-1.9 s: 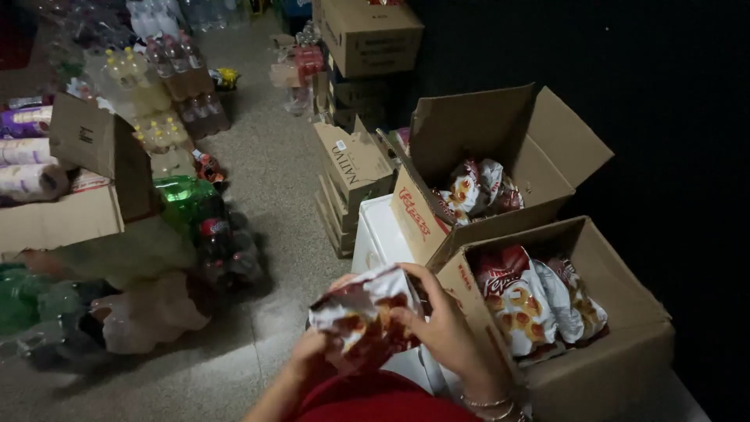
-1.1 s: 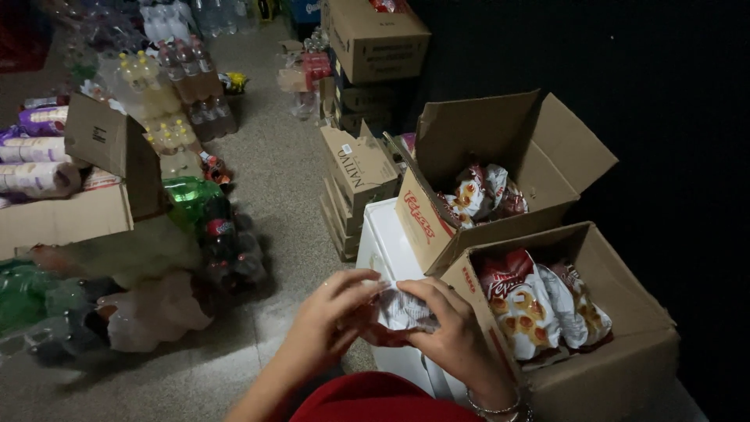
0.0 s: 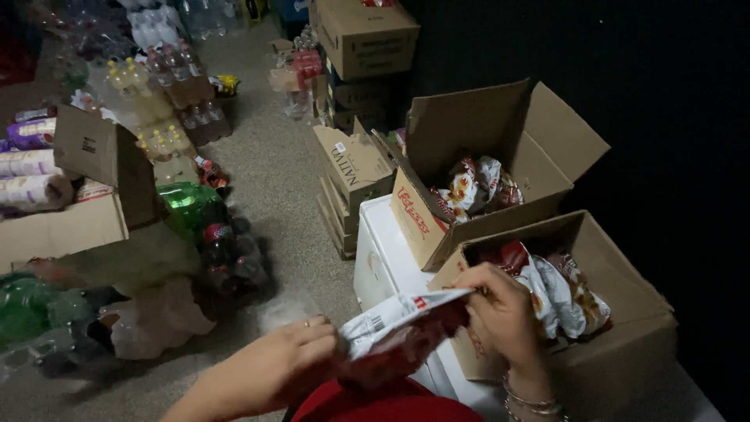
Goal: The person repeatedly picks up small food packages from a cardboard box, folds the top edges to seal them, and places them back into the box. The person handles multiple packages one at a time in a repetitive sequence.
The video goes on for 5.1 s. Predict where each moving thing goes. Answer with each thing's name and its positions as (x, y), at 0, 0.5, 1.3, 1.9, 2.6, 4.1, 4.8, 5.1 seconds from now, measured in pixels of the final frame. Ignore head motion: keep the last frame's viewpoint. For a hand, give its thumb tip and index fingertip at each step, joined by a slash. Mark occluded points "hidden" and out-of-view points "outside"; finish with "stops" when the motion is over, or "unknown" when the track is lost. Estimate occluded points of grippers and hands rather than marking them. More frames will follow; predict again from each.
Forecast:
red and white cookie packet: (402, 334) (416, 330) (351, 346) (371, 312) (374, 317) (403, 345) (414, 357) (383, 345)
left hand: (336, 370)/(323, 367) (348, 357)/(339, 353) (367, 284)/(370, 272) (343, 260)/(351, 279) (362, 283)/(366, 291) (370, 335)/(368, 310) (356, 381)/(363, 379) (348, 372)/(322, 349)
right hand: (462, 290)/(457, 290) (487, 287)/(474, 286) (363, 346)/(360, 314) (383, 321)/(390, 298) (408, 292)/(408, 291) (447, 312)/(440, 309) (469, 337)/(464, 325) (452, 331)/(453, 332)

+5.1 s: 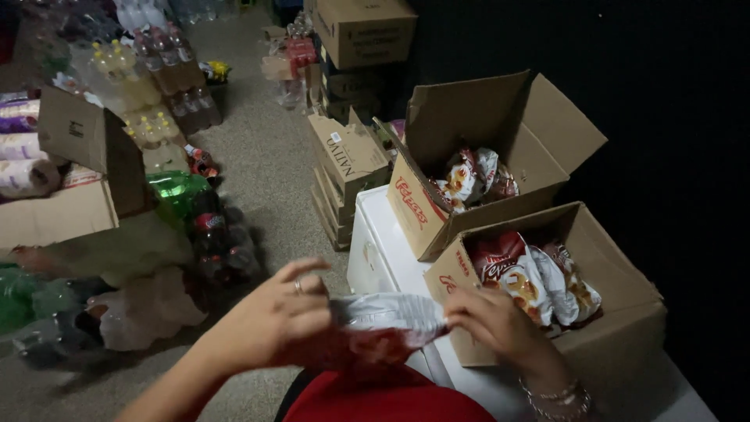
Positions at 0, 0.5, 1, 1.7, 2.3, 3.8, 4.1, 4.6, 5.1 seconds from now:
red and white cookie packet: (381, 332) (362, 332) (353, 342) (373, 320) (403, 322) (395, 303) (387, 297) (582, 253) (557, 271)
left hand: (348, 358)/(322, 335) (326, 322)/(302, 330) (322, 333)/(298, 340) (321, 328)/(302, 335) (392, 359)/(394, 267) (381, 294)/(375, 279) (375, 292)/(367, 278) (373, 292)/(380, 262) (347, 251)/(356, 243)
right hand: (448, 319)/(449, 320) (422, 328)/(410, 318) (420, 333)/(410, 334) (437, 314)/(429, 308) (407, 284)/(412, 283) (430, 268)/(428, 260) (457, 271)/(443, 239) (602, 259)/(624, 225) (564, 261)/(590, 233)

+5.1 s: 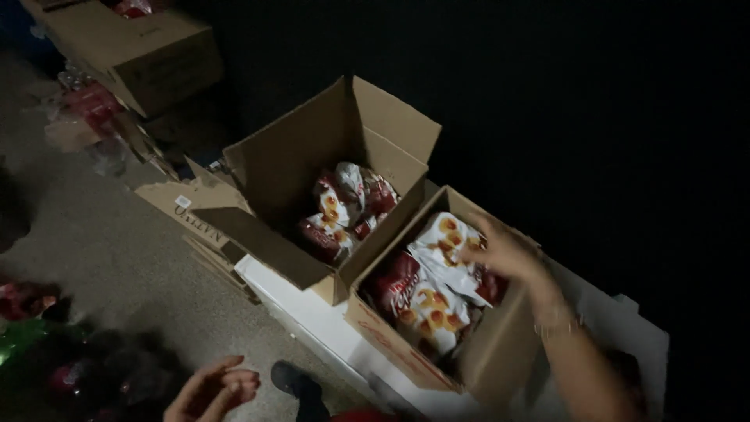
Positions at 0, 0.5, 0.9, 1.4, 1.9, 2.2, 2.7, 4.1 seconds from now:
red and white cookie packet: (332, 199) (332, 199) (344, 195) (283, 239) outside outside outside outside
left hand: (238, 382)/(245, 362) (329, 203)/(343, 189) (350, 184)/(348, 182) (248, 213)/(228, 223) outside outside outside outside
right hand: (458, 255)/(468, 214) (442, 279)/(454, 230) (437, 314)/(442, 272) (371, 354)/(346, 323) outside outside outside outside

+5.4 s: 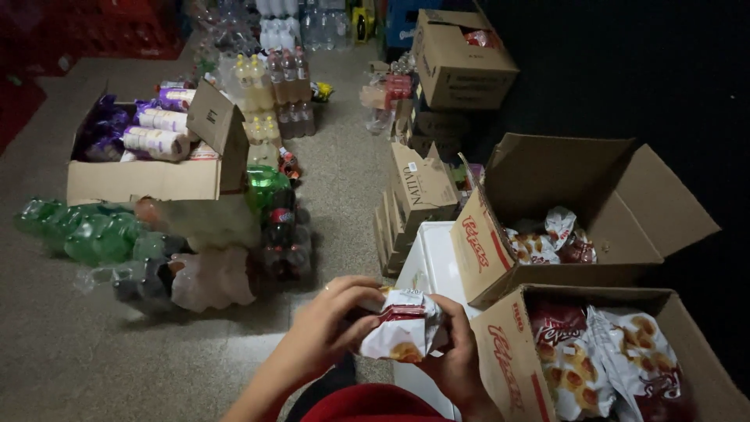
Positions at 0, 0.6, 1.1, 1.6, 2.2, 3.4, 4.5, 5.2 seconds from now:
red and white cookie packet: (398, 328) (396, 336) (395, 330) (387, 339) (386, 332) (351, 312) (349, 324) (413, 331)
left hand: (379, 320)/(379, 308) (379, 333)/(367, 335) (372, 330)/(377, 322) (364, 337)/(359, 332) (350, 290)/(346, 300) (300, 266)/(318, 270) (293, 268)/(291, 291) (368, 335)/(373, 314)
right hand: (395, 354)/(427, 302) (395, 352)/(414, 305) (397, 346)/(414, 302) (396, 346)/(400, 305) (422, 316)/(415, 315) (416, 337)/(421, 313) (403, 342)/(405, 331) (433, 321)/(449, 331)

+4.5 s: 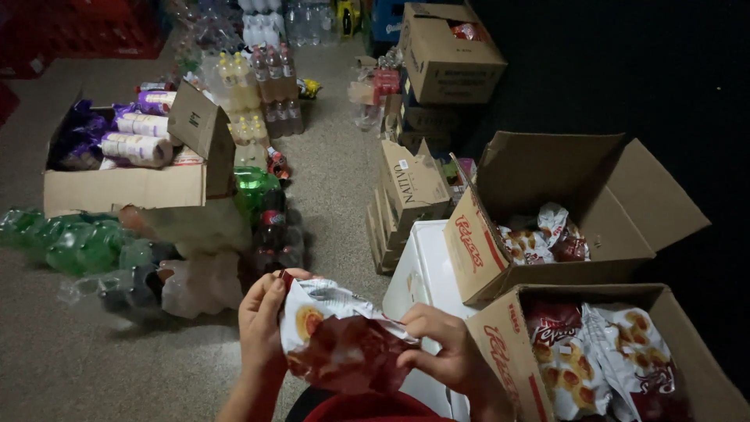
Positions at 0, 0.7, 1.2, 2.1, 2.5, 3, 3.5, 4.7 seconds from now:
red and white cookie packet: (343, 338) (410, 345) (401, 352) (405, 356) (425, 349) (424, 342) (393, 346) (398, 353)
left hand: (284, 281)/(282, 306) (364, 349)/(368, 326) (360, 374)/(364, 367) (351, 331)/(355, 327) (256, 281)/(269, 267) (396, 376)/(406, 310) (360, 378)/(376, 301) (368, 368)/(381, 334)
right hand: (400, 356)/(402, 343) (430, 337)/(447, 345) (429, 346)/(454, 320) (439, 396)/(466, 384) (467, 363)/(483, 370) (472, 367)/(487, 362) (450, 363)/(471, 344) (437, 344)/(428, 330)

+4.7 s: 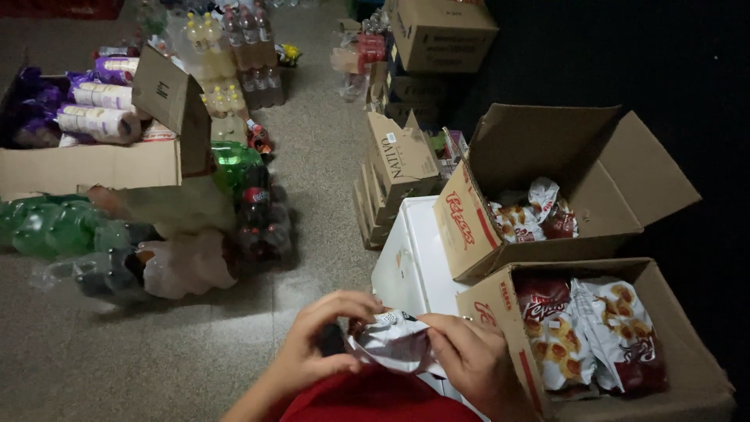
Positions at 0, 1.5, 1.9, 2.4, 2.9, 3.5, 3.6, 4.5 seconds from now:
red and white cookie packet: (393, 343) (393, 334) (386, 327) (374, 320) (382, 303) (385, 308) (387, 320) (393, 304)
left hand: (362, 365)/(374, 326) (368, 319)/(360, 313) (340, 293)/(337, 294) (384, 307)/(391, 280) (361, 325)/(360, 278) (380, 346)/(374, 280) (394, 360)/(378, 278) (381, 303)/(370, 266)
right hand: (432, 331)/(422, 317) (434, 364)/(430, 323) (453, 310)/(453, 326) (379, 328)/(383, 308) (414, 315)/(400, 271) (414, 293)/(415, 293) (407, 296)/(410, 295) (393, 324)/(417, 275)

